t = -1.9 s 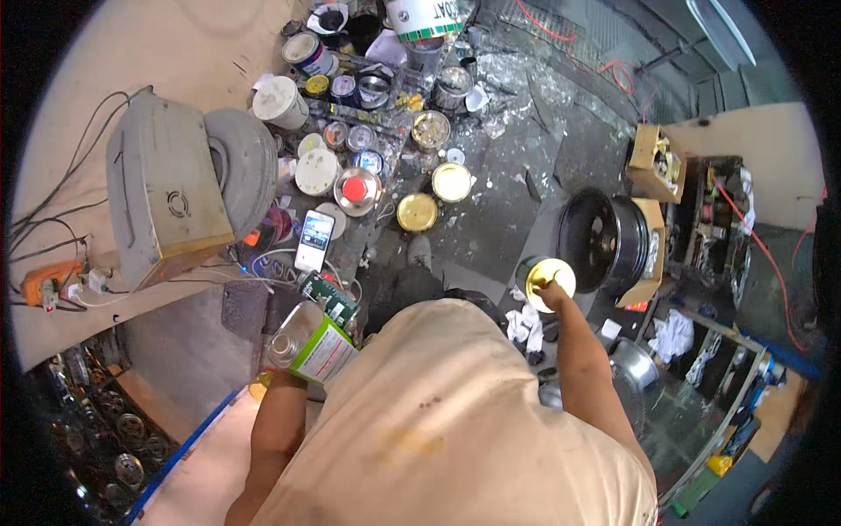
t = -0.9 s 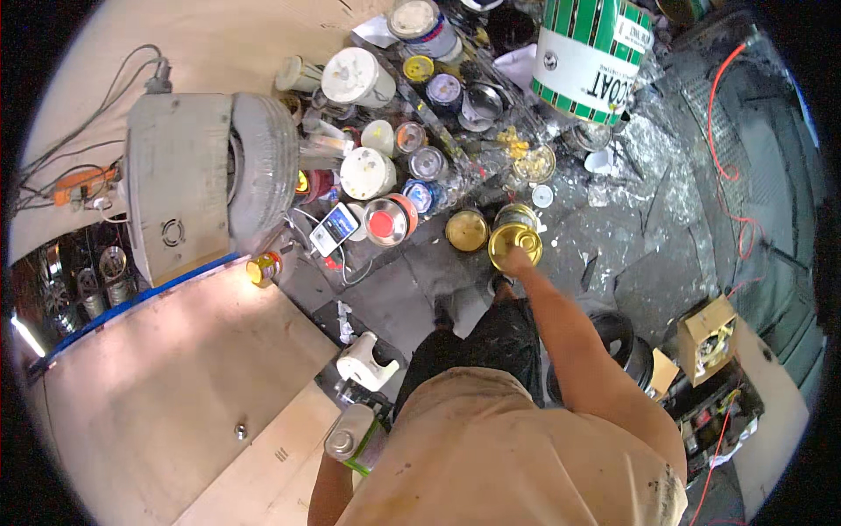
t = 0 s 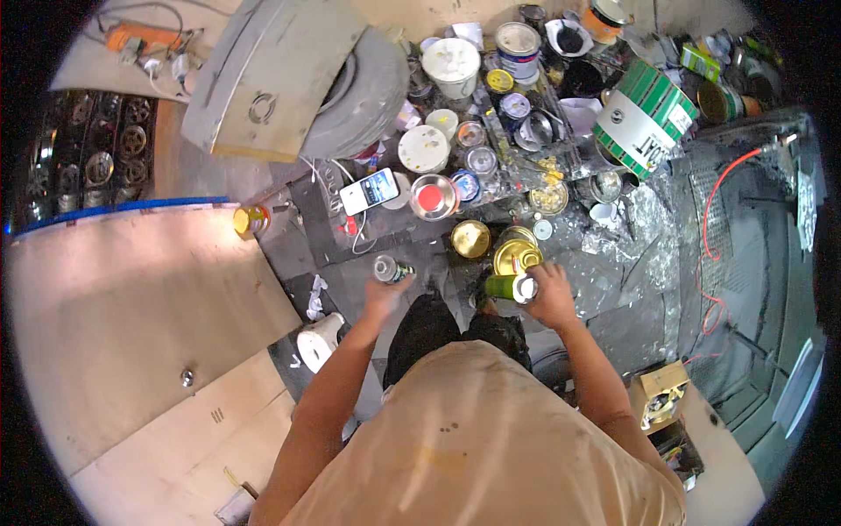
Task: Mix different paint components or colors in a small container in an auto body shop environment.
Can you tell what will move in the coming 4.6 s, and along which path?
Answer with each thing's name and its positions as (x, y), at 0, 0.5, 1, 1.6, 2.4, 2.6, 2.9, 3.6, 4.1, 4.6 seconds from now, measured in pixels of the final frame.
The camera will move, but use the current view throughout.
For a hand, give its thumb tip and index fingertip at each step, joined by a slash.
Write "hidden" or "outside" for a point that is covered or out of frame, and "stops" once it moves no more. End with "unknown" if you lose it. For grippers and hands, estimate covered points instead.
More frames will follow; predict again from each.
rectangular metal tin with lime-green label: (510, 287) (409, 254) (367, 232) (375, 227) stops
slim dark green can: (390, 271) (371, 275) (327, 283) (355, 170) (385, 153) (385, 153) hidden hidden hidden hidden
left hand: (410, 279)/(400, 276) (386, 283)/(370, 267) (344, 291)/(327, 273) (360, 178)/(360, 155) (361, 165)/(364, 139) (364, 210)/(358, 177) (514, 338)/(517, 323) (551, 266)/(546, 252) (568, 229)/(559, 223) (571, 426)/(561, 420)
right hand: (526, 301)/(530, 274) (430, 270)/(422, 241) (386, 242)/(369, 215) (467, 310)/(484, 285) (511, 383)/(527, 380) (535, 378)/(548, 375) (600, 368)/(602, 366) (614, 382)/(614, 382) (679, 276)/(679, 274) (662, 164)/(664, 165)

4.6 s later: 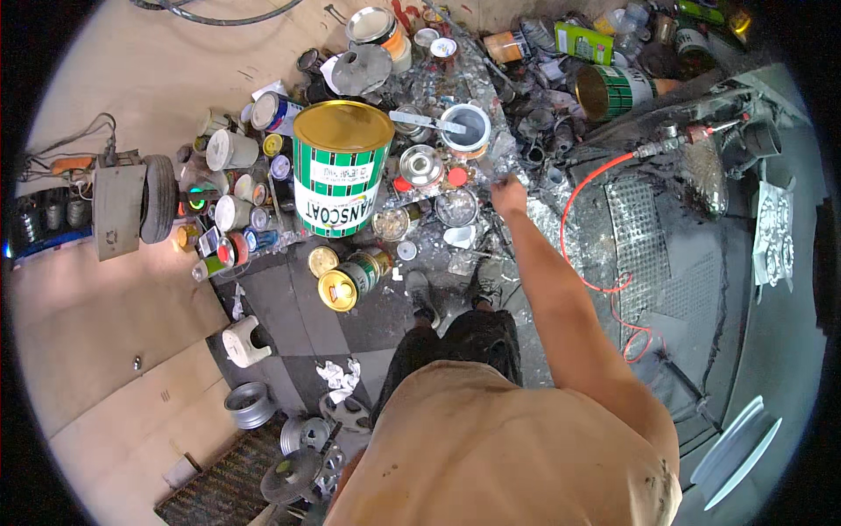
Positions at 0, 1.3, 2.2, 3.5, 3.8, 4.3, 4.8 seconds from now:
large green and white striped Transcoat can: (339, 168) (339, 168) (339, 168) (339, 168) (339, 168) (339, 168) (356, 161)
orange cup of grey paint with stir stick: (464, 131) (447, 81) (434, 82) stops
flat metal spanner: hidden hidden hidden hidden hidden (481, 201) (329, 137)
left hand: (383, 444)/(377, 436) (410, 453)/(407, 446) (391, 427)/(389, 425) (412, 436)/(408, 427) (391, 424)/(384, 417) (365, 352)/(360, 340) (353, 243)/(336, 223)
right hand: (493, 185)/(502, 184) (435, 97)/(466, 76) (483, 169)/(499, 167) (487, 164)/(507, 162) (484, 164)/(503, 162) (492, 195)/(489, 186) (333, 164)/(333, 143)

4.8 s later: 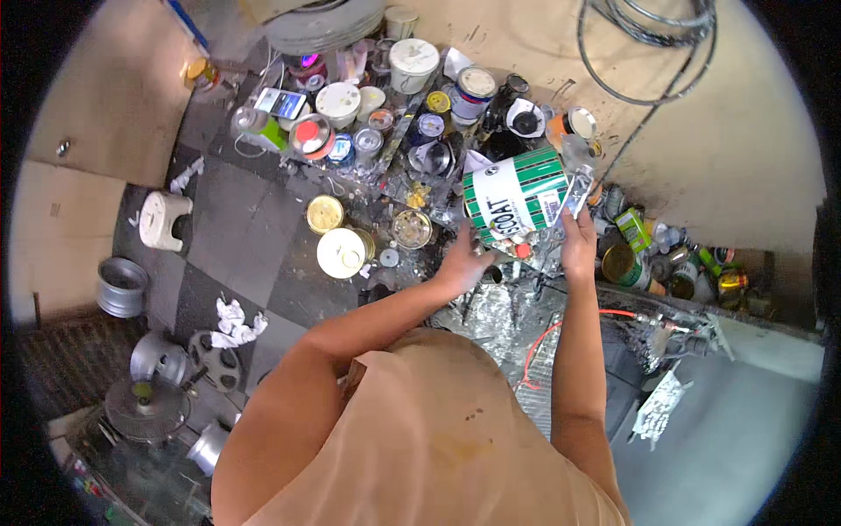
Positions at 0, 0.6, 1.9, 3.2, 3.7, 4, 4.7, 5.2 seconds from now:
large green and white striped Transcoat can: (518, 195) (561, 209) (475, 309) (475, 309) (475, 309) (475, 309) (503, 327) (660, 246)
flat metal spanner: (577, 193) (628, 240) (530, 384) (435, 428) (492, 354) (484, 350) (482, 373) (646, 292)
left hand: (490, 250)/(473, 221) (533, 289)/(518, 233) (509, 337)/(504, 323) (439, 315)/(441, 302) (449, 340)/(441, 330) (471, 327)/(467, 319) (519, 342)/(526, 331) (695, 285)/(711, 275)
right hand: (567, 210)/(565, 193) (622, 255)/(620, 240) (522, 386)/(516, 383) (428, 426)/(426, 427) (490, 360)/(486, 360) (480, 351)/(475, 352) (476, 376)/(473, 369) (636, 291)/(636, 280)

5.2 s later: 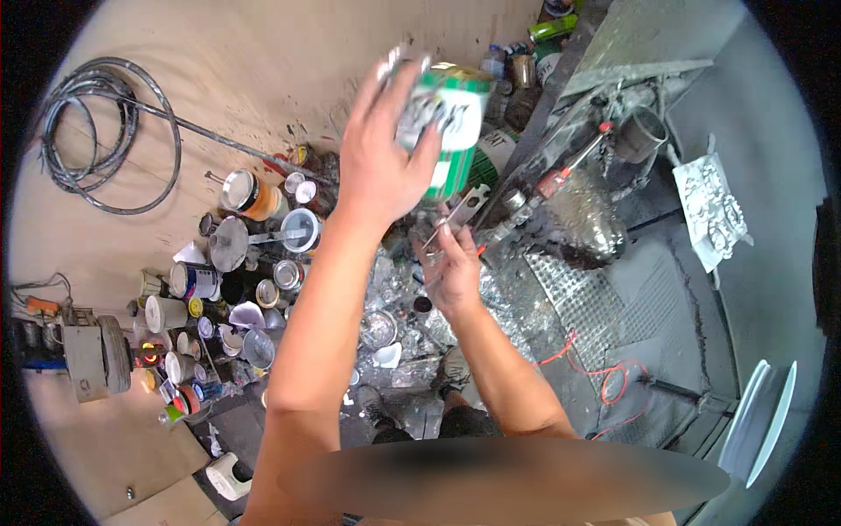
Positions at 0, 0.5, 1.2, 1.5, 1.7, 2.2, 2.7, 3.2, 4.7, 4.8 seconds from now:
large green and white striped Transcoat can: (440, 129) (487, 120) stops
flat metal spanner: (465, 210) (502, 406) (367, 470) (418, 483) (470, 499) outside (520, 522) (481, 466) (590, 508) (546, 473)
left hand: (430, 143)/(417, 91) (366, 430)/(372, 417) (348, 453)/(346, 449) (382, 465)/(381, 461) (450, 483)/(444, 480) (493, 514)/(482, 510) (468, 518)/(471, 503) (387, 460)/(387, 449) (404, 491)/(399, 484) (419, 497)/(413, 490)
right hand: (439, 237)/(433, 220) (496, 421)/(498, 419) (362, 481)/(367, 474) (401, 494)/(402, 486) (470, 511)/(461, 502) outside/(537, 524) (523, 517)/(521, 518) (488, 472)/(485, 476) outside/(527, 516) (515, 512)/(513, 496)

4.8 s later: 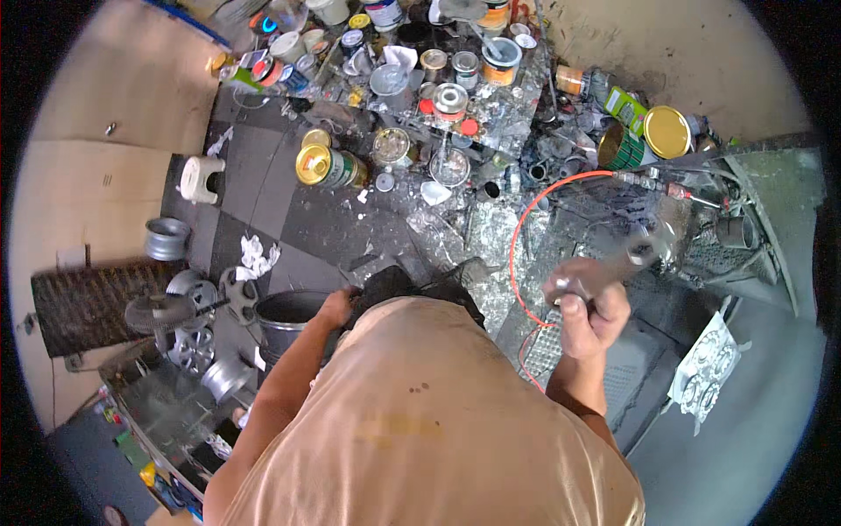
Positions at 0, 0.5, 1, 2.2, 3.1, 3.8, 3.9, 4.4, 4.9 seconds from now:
flat metal spanner: (615, 267) (493, 317) (300, 413) (232, 418) (250, 448) (269, 458) (271, 458) (271, 465) (272, 454)
brown rag: (370, 516) (370, 516) (370, 516) (370, 516) (370, 516) (354, 513) (354, 517) outside outside
left hand: (359, 299)/(358, 291) (343, 338)/(337, 330) (362, 437)/(361, 435) (381, 426)/(386, 424) (410, 439)/(410, 439) (364, 513)/(358, 517) (365, 520)/(359, 524) outside (356, 521)/outside
right hand: (557, 293)/(559, 282) (469, 350)/(472, 340) (315, 436)/(322, 428) (244, 425)/(241, 426) (258, 450)/(266, 446) (273, 462)/(276, 456) (275, 462)/(277, 456) (273, 467)/(275, 463) (277, 457)/(274, 451)

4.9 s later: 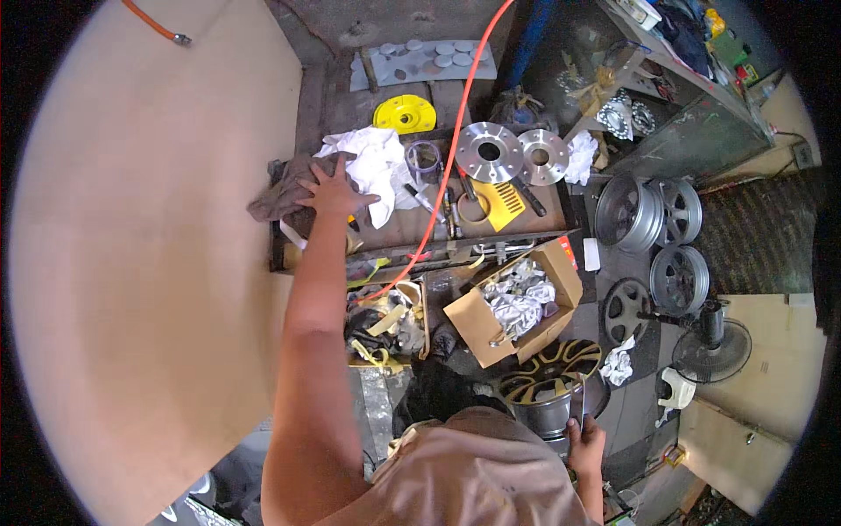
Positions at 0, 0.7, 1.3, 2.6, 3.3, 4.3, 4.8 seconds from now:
flat metal spanner: (581, 398) (560, 406) (566, 430) hidden hidden outside outside
brown rag: (289, 191) (190, 145) (328, 228) (348, 209) (362, 240) hidden hidden
white rag: (371, 160) (250, 132) (365, 185) (359, 172) (359, 172) hidden hidden
left hand: (371, 200)/(339, 158) (202, 154)/(186, 147) (317, 195)/(311, 188) (401, 241)/(392, 222) (466, 423)/(472, 411) outside outside
right hand: (572, 423)/(575, 427) (557, 425)/(557, 430) (560, 433)/(559, 437) (502, 485)/(501, 485) (513, 471)/(505, 473) outside outside

